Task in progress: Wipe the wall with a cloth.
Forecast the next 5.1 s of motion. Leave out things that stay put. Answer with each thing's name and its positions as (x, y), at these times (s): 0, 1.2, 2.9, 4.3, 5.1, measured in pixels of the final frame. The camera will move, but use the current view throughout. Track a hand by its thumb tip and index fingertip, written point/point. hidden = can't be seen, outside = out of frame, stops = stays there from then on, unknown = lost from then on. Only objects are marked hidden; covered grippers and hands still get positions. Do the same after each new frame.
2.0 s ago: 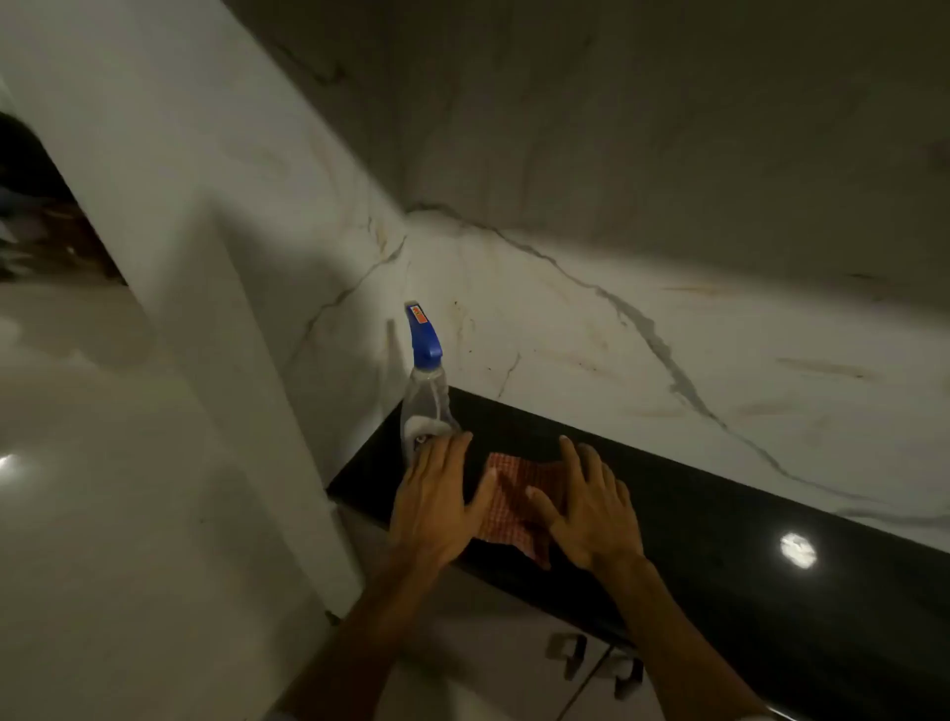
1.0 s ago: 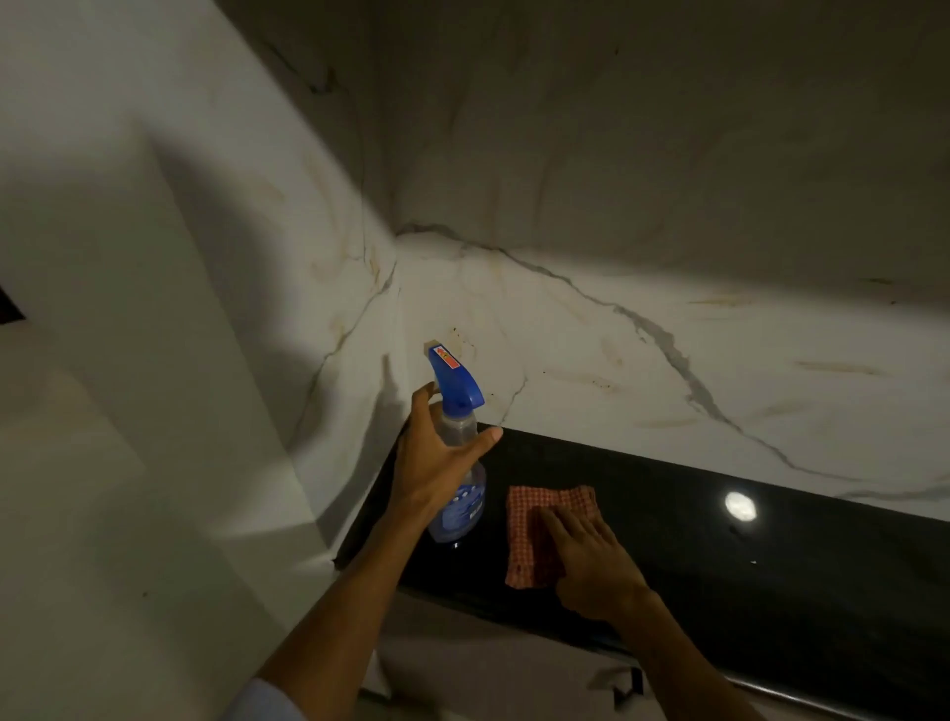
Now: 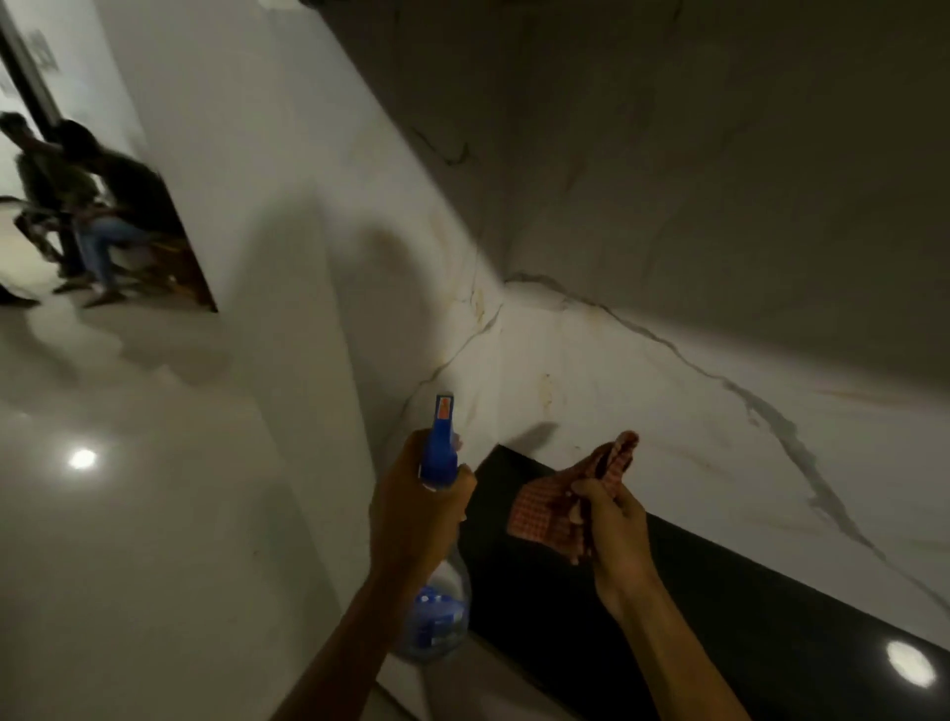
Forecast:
clear spray bottle with blue nozzle: (439, 593) (304, 565) (321, 581) (391, 487) (367, 468)
red checkered cloth: (566, 498) (431, 430) (464, 414) (478, 291) (406, 214)
left hand: (467, 467)/(459, 444) (376, 447)/(367, 438) (404, 477)/(393, 466) (434, 351)/(419, 348) (377, 355)/(357, 342)
right hand: (577, 483)/(568, 479) (410, 455)/(434, 412) (446, 392)/(454, 393) (470, 268)/(475, 277) (381, 261)/(389, 192)

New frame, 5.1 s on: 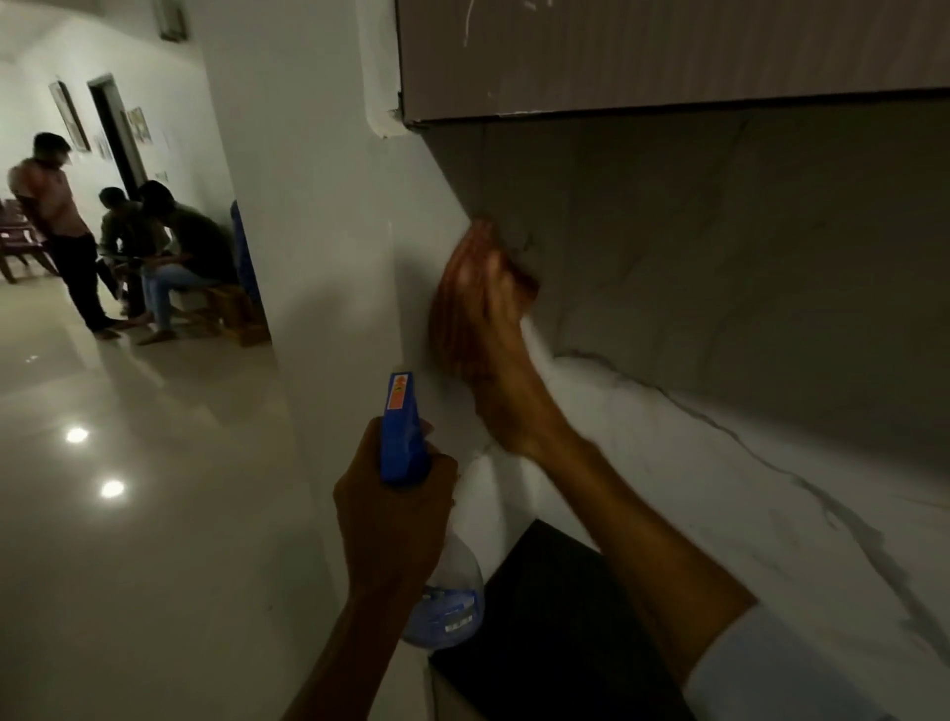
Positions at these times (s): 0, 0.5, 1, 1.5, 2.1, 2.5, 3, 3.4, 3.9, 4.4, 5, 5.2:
clear spray bottle with blue nozzle: (450, 586) (429, 595) (452, 583) (473, 578) (460, 607) (435, 617) (498, 598) (540, 576) (529, 550) (551, 514) (556, 566) (558, 570)
red checkered cloth: (472, 297) (463, 304) (508, 316) (549, 196) (495, 378) (466, 363) (547, 308) (598, 261) (677, 188) (644, 256) (622, 431) (632, 360)
left hand: (446, 444)/(429, 432) (428, 457)/(417, 424) (456, 454)/(445, 431) (489, 444)/(481, 424) (469, 474)/(462, 449) (445, 482)/(432, 477) (499, 467)/(497, 442) (549, 453)/(545, 424) (547, 438)/(542, 421) (580, 415)/(570, 402) (597, 478)/(581, 478) (598, 475)/(586, 475)
right hand: (452, 348)/(464, 282) (420, 351)/(457, 284) (479, 357)/(485, 319) (541, 221)/(552, 197) (495, 407)/(486, 390) (451, 405)/(472, 355) (536, 330)/(549, 302) unknown

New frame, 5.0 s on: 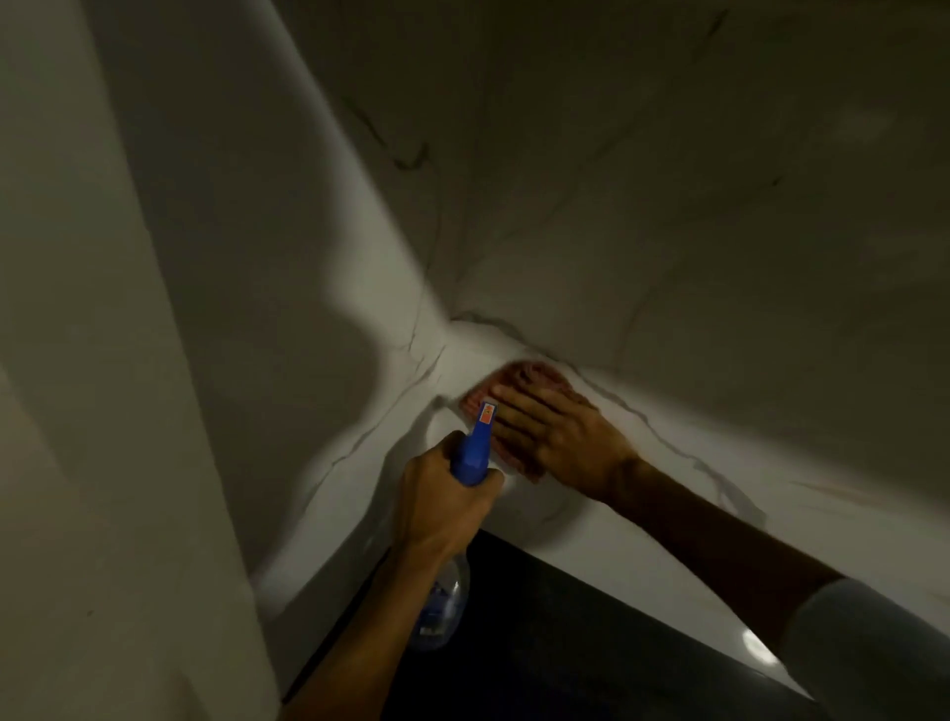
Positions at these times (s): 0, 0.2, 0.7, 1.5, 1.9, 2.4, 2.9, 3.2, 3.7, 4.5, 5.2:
clear spray bottle with blue nozzle: (447, 587) (449, 588) (432, 618) (388, 661) (368, 678) (401, 643) (444, 632) (475, 620) (506, 608) (522, 657) (608, 642)
red checkered cloth: (524, 409) (543, 331) (517, 459) (486, 449) (488, 478) (618, 289) (627, 404) (687, 301) (826, 109) (799, 344) (814, 425)
left hand: (497, 473)/(480, 475) (498, 468)/(485, 468) (479, 486)/(470, 491) (455, 509)/(442, 515) (446, 521)/(431, 526) (475, 505)/(465, 507) (517, 501)/(493, 502) (543, 487)/(524, 484) (563, 473)/(562, 460) (585, 525)/(566, 519) (663, 514)/(658, 516)
right hand: (551, 439)/(494, 410) (549, 349)/(511, 319) (533, 490)/(484, 451) (501, 471)/(467, 440) (494, 520)/(465, 477) (606, 336)/(585, 272) (646, 426)/(600, 388) (694, 353)/(654, 287) (756, 201)/(764, 119) (772, 394)/(765, 321) (815, 465)/(782, 400)

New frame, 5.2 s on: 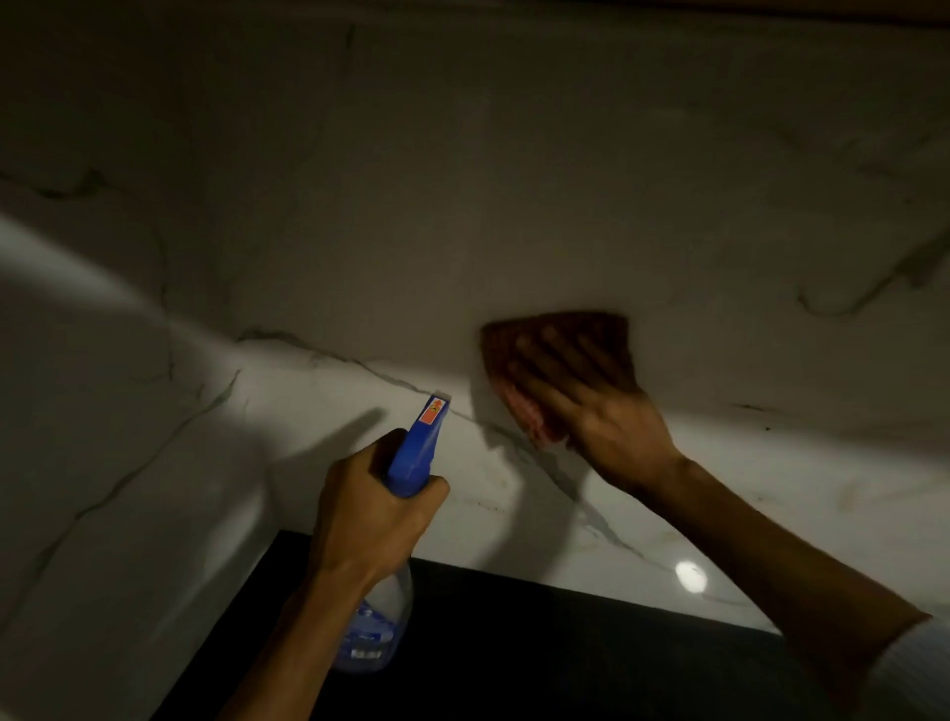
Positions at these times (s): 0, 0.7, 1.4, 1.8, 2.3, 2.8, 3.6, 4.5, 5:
clear spray bottle with blue nozzle: (380, 610) (485, 552) (413, 640) (327, 682) (319, 692) (339, 700) (494, 663) (597, 638) (637, 620)
red checkered cloth: (552, 369) (637, 267) (649, 288) (477, 526) (431, 542) (466, 518) (586, 508) (682, 385) (703, 381)
left hand: (434, 478)/(420, 480) (552, 398)/(535, 408) (477, 487)/(468, 494) (409, 528)/(398, 535) (384, 534)/(373, 543) (395, 541)/(385, 549) (549, 519)/(535, 509) (636, 493)/(629, 493) (674, 475)/(661, 466)
right hand: (565, 403)/(519, 353) (643, 324)/(612, 249) (632, 342)/(616, 268) (485, 563)/(464, 531) (440, 558)/(420, 527) (495, 538)/(457, 508) (636, 550)/(573, 506) (694, 408)/(657, 377) (702, 412)/(682, 370)

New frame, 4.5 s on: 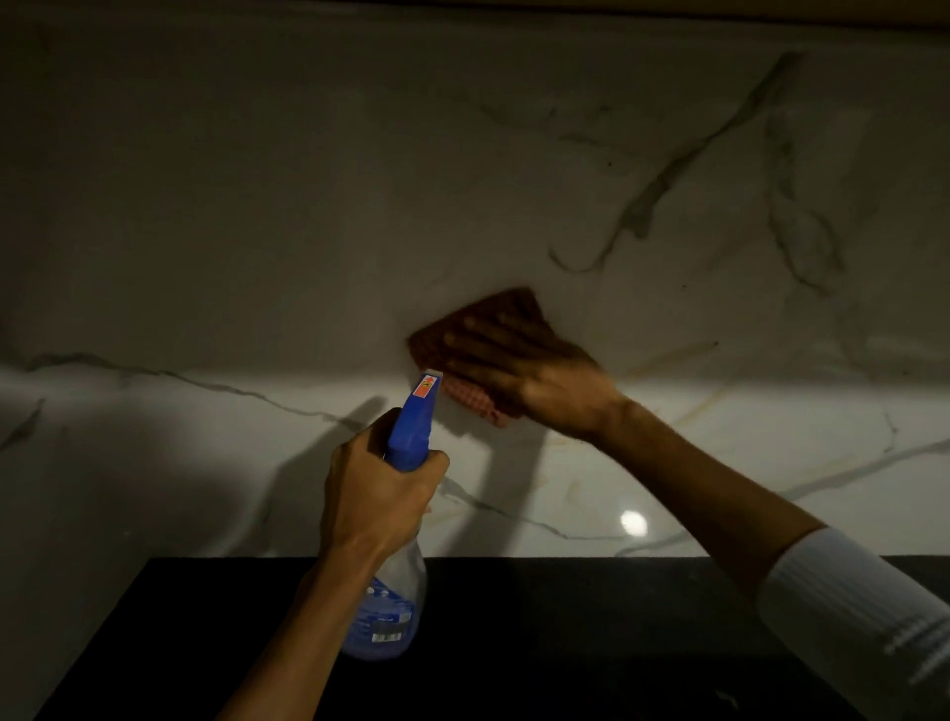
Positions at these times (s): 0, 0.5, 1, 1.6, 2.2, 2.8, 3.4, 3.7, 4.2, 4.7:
clear spray bottle with blue nozzle: (390, 593) (417, 569) (436, 534) (436, 517) (456, 526) (497, 501) (547, 508) (559, 513) (570, 513) (571, 512)
red checkered cloth: (479, 351) (500, 344) (628, 145) (637, 134) (613, 254) (680, 214) (672, 262) (818, 238) (682, 329) (791, 253)
left hand: (435, 456)/(420, 456) (457, 434)/(442, 427) (461, 397)/(452, 397) (459, 373)/(461, 357) (489, 391)/(484, 379) (535, 373)/(531, 368) (583, 367)/(571, 368) (606, 366)/(594, 375) (623, 365)/(607, 369) (615, 372)/(600, 371)
right hand: (495, 370)/(455, 347) (508, 373)/(475, 337) (597, 195)/(612, 123) (605, 181)/(615, 113) (604, 274)/(589, 233) (663, 240)/(661, 192) (643, 313)/(653, 256) (768, 286)/(822, 210) (662, 374)/(667, 314) (764, 298)/(772, 240)

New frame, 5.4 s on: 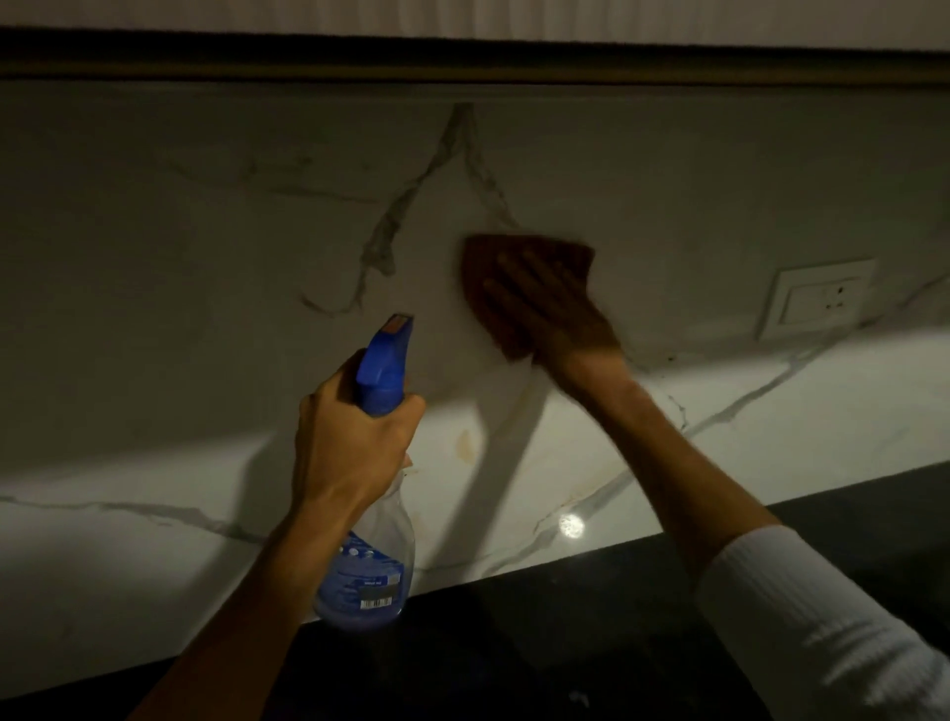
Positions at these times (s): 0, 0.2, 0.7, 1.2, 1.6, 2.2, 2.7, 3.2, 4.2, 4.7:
clear spray bottle with blue nozzle: (371, 553) (358, 553) (309, 590) (239, 644) (204, 673) outside outside outside outside outside
red checkered cloth: (521, 285) (656, 167) (417, 327) (374, 397) (404, 357) (359, 485) (386, 470) (398, 517) (233, 610) (240, 601)
left hand: (410, 400)/(397, 393) (399, 398)/(383, 405) (346, 437)/(331, 444) (278, 488)/(263, 496) (255, 504)/(238, 505) (200, 533)/(172, 545) (246, 559)/(227, 562) (133, 628)/(117, 632) outside outside
right hand: (530, 318)/(503, 270) (639, 181)/(650, 160) (424, 362)/(391, 323) (349, 447)/(357, 386) (401, 395)/(403, 340) (381, 528)/(348, 470) (349, 504)/(351, 481) (385, 555)/(402, 501) (213, 658)/(226, 604) (223, 644)/(239, 592)

